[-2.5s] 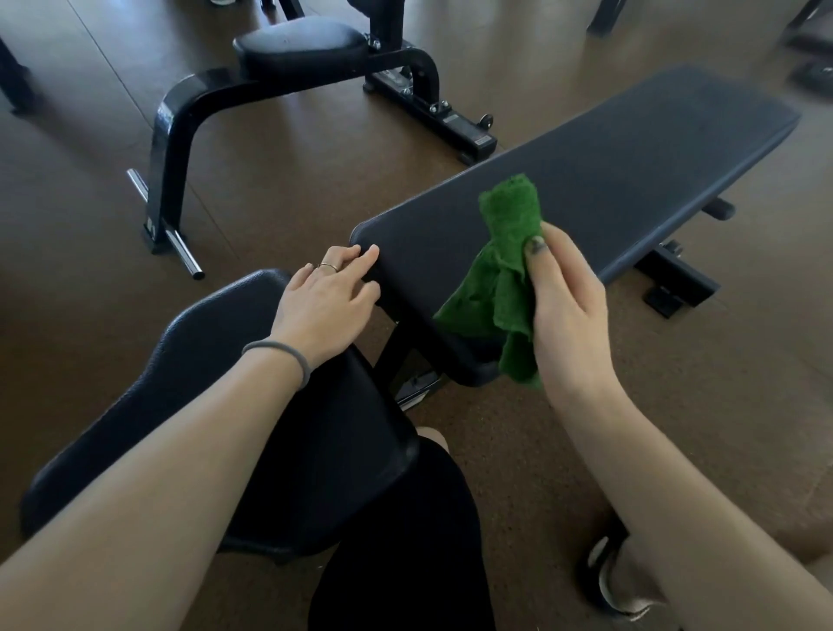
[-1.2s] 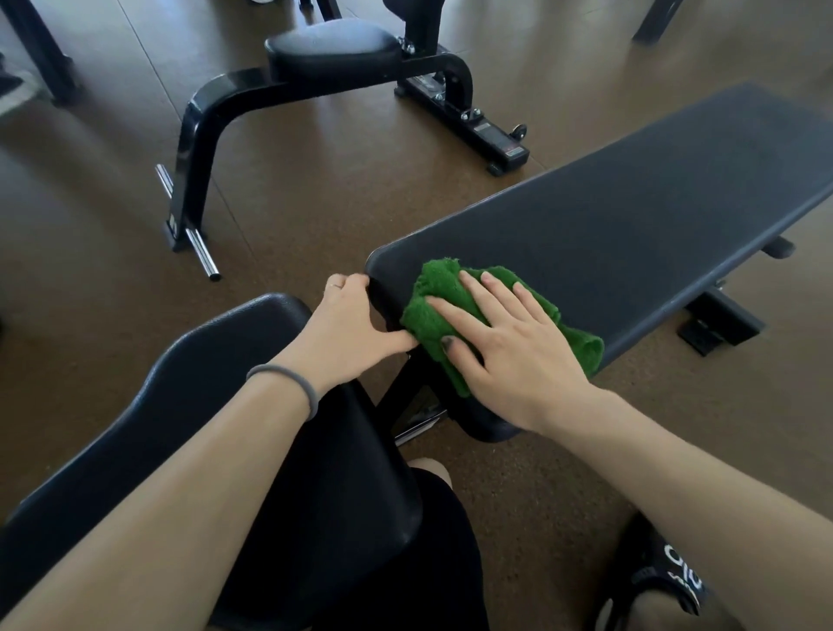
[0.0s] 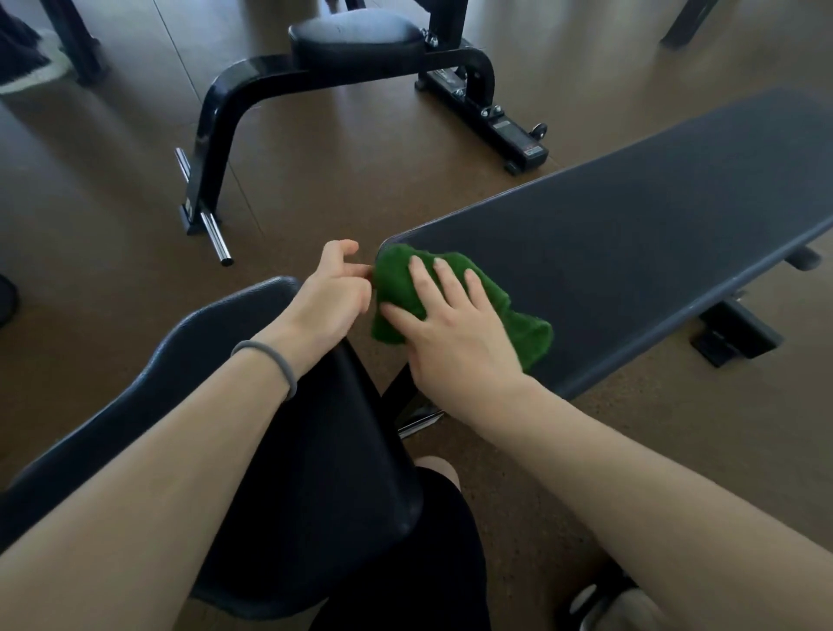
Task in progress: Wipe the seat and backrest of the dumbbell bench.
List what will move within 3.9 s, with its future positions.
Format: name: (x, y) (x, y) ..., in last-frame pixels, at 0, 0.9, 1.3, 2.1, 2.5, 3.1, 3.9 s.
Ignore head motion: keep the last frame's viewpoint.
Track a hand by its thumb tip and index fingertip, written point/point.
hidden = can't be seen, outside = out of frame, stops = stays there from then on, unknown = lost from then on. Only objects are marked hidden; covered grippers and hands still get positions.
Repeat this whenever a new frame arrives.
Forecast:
green cleaning cloth: (449, 302) (468, 311) (515, 288) (578, 286) (532, 348) (568, 331) (656, 247)
left hand: (362, 305)/(352, 251) (386, 271)/(380, 240) (437, 294)/(396, 274) (440, 295)/(381, 269) (440, 295)/(381, 269) (506, 330)/(488, 287) (519, 325)/(506, 309)
right hand: (413, 334)/(391, 300) (432, 334)/(414, 292) (488, 306)/(480, 265) (574, 297)/(567, 260) (525, 372)/(519, 330) (572, 354)/(554, 320) (651, 263)/(627, 234)

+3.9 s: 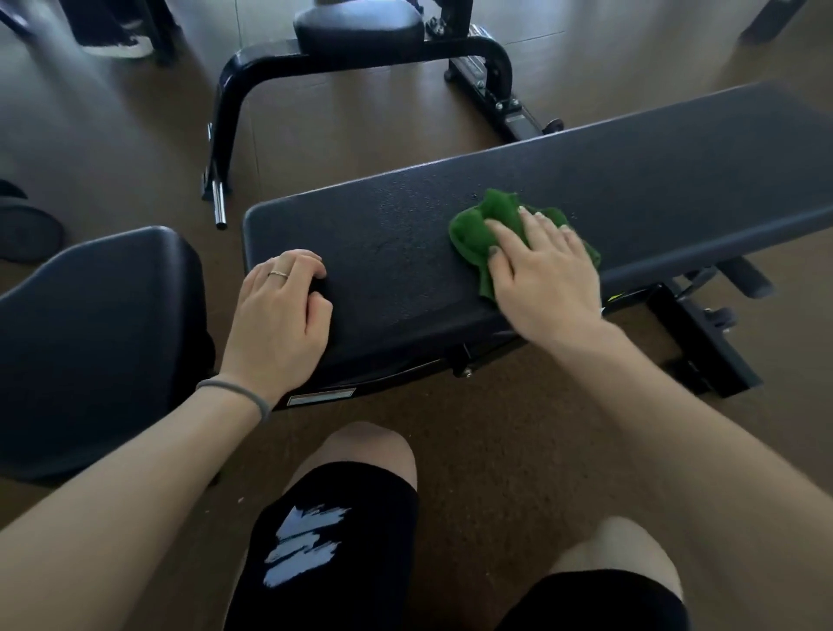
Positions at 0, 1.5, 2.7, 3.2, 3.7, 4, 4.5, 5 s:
green cleaning cloth: (505, 239) (377, 197) (545, 211) (580, 211) (602, 219) (482, 258) (440, 287) (470, 289)
left hand: (312, 291)/(320, 277) (308, 292)/(318, 286) (386, 292)/(381, 283) (433, 271)/(432, 266) (432, 277)/(431, 271) (460, 249)/(455, 211) (441, 261)/(433, 234) (497, 292)/(484, 258)
right hand: (487, 254)/(486, 225) (367, 197)/(357, 175) (522, 218)/(532, 191) (558, 223)/(570, 195) (586, 225)/(604, 199) (537, 216)/(528, 183) (573, 214)/(568, 190) (576, 214)/(568, 192)

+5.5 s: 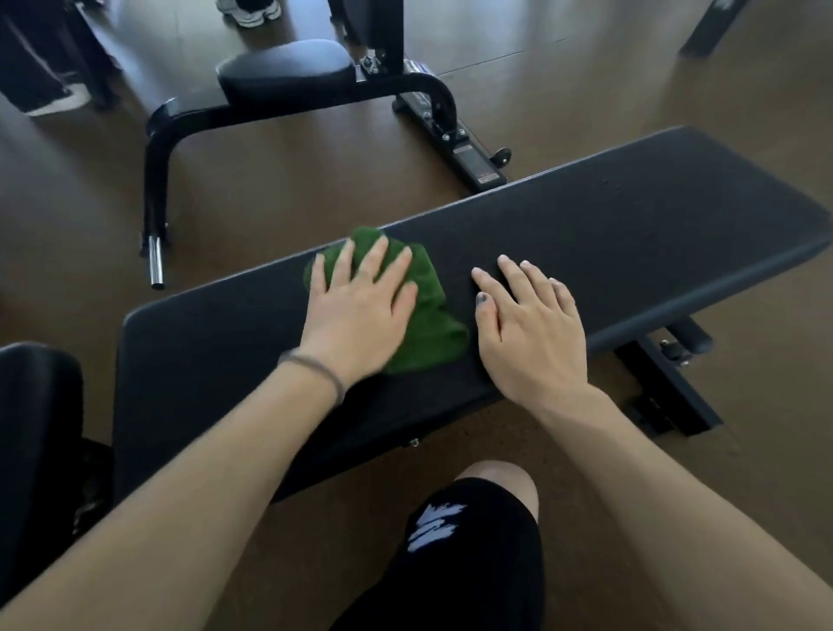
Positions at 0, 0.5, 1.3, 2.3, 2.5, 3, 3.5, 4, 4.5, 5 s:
green cleaning cloth: (393, 302) (450, 275) (490, 284) (543, 289) (570, 231) (582, 240) (597, 261) (599, 239) (582, 217) (590, 244)
left hand: (410, 280)/(405, 245) (473, 274)/(473, 240) (524, 263)/(525, 231) (577, 270)/(580, 241) (598, 230)/(595, 203) (617, 237)/(618, 208) (638, 253)/(633, 223) (593, 186)/(612, 153) (608, 257)/(602, 219) (632, 265)/(638, 222)
right hand: (490, 295)/(483, 265) (544, 266)/(534, 245) (592, 238)/(578, 234) (662, 224)/(641, 240) (667, 224)/(643, 240) (668, 222)/(643, 238) (689, 218)/(669, 237) (675, 222)/(659, 235) (682, 221)/(663, 230) (694, 218)/(671, 229)

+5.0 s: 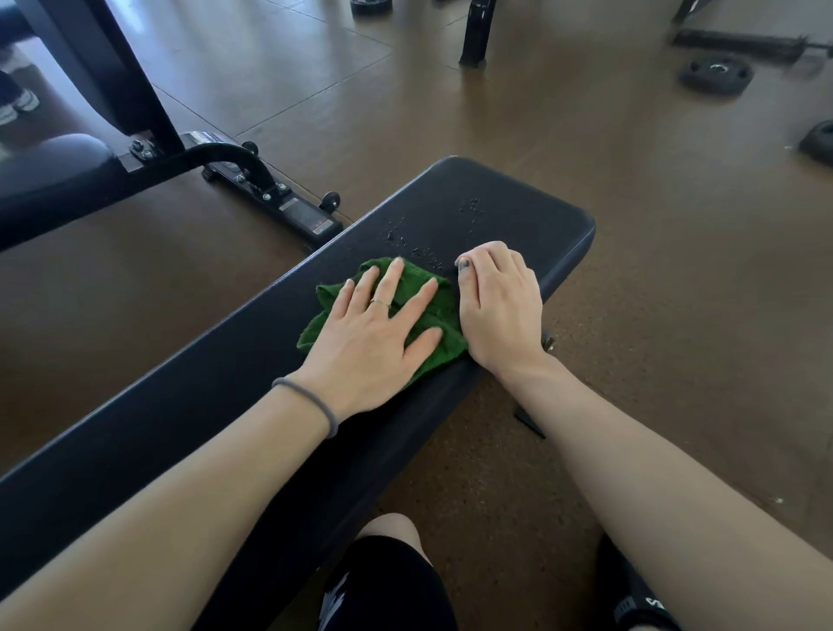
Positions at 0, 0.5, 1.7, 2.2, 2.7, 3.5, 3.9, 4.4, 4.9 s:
green cleaning cloth: (391, 315) (430, 342) (447, 261) (446, 241) (480, 217) (418, 199) (549, 218) (548, 214) (541, 208)
left hand: (434, 326)/(430, 276) (472, 340)/(469, 290) (473, 248)/(469, 216) (478, 242)/(475, 210) (511, 221)/(513, 195) (451, 187)/(427, 166) (573, 235)/(565, 217) (578, 215)/(564, 195) (575, 218)/(562, 195)
right hand: (473, 260)/(463, 270) (523, 253)/(520, 231) (541, 182)/(522, 186) (552, 179)/(528, 187) (569, 175)/(539, 202) (579, 177)/(543, 201) (613, 182)/(565, 197) (607, 194)/(562, 202) (594, 185)/(548, 201)

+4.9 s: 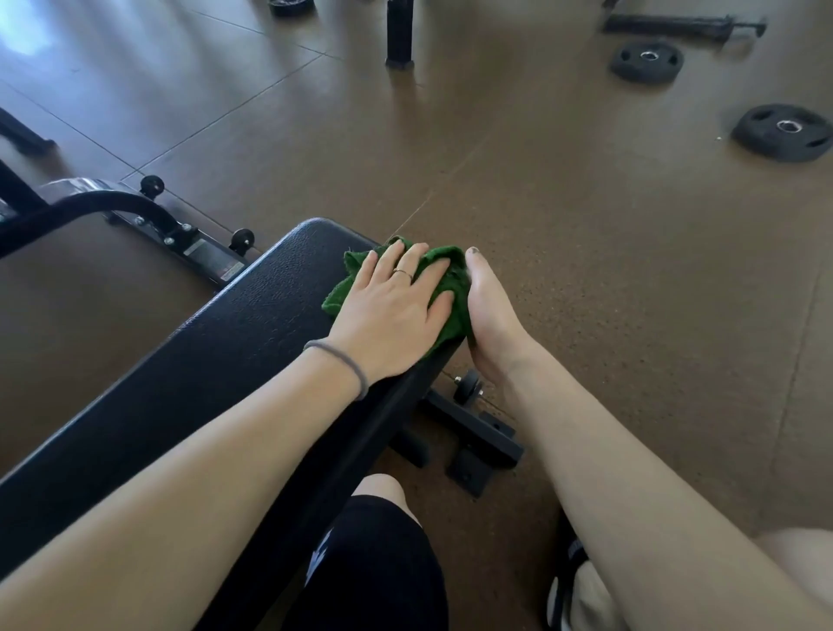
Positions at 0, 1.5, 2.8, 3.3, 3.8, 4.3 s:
green cleaning cloth: (407, 289) outside outside outside outside outside
left hand: (441, 304)/(436, 267) outside outside outside outside outside
right hand: (468, 254)/(426, 269) outside outside outside outside outside

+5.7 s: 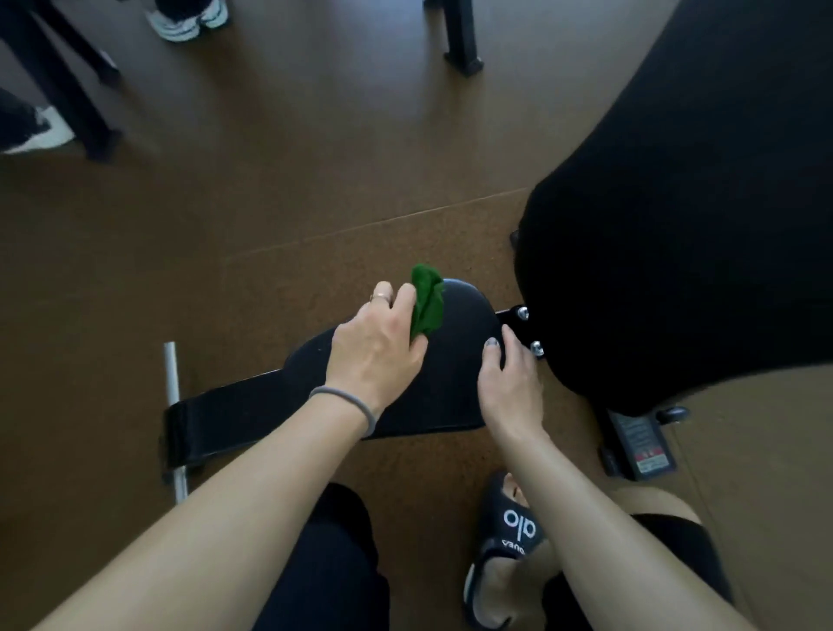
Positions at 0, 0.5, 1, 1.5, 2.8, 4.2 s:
green cleaning cloth: (424, 302) (430, 343) (422, 344) (449, 340) (448, 302) (319, 379)
left hand: (417, 327)/(405, 305) (445, 377)/(451, 347) (449, 370)/(440, 331) (461, 371)/(472, 331) (455, 314)/(452, 284) (314, 392)/(315, 358)
right hand: (494, 335)/(507, 320) (513, 347)/(506, 326) (503, 361)/(506, 338) (506, 365)/(508, 340) (500, 362)/(511, 340) (495, 357)/(511, 341)

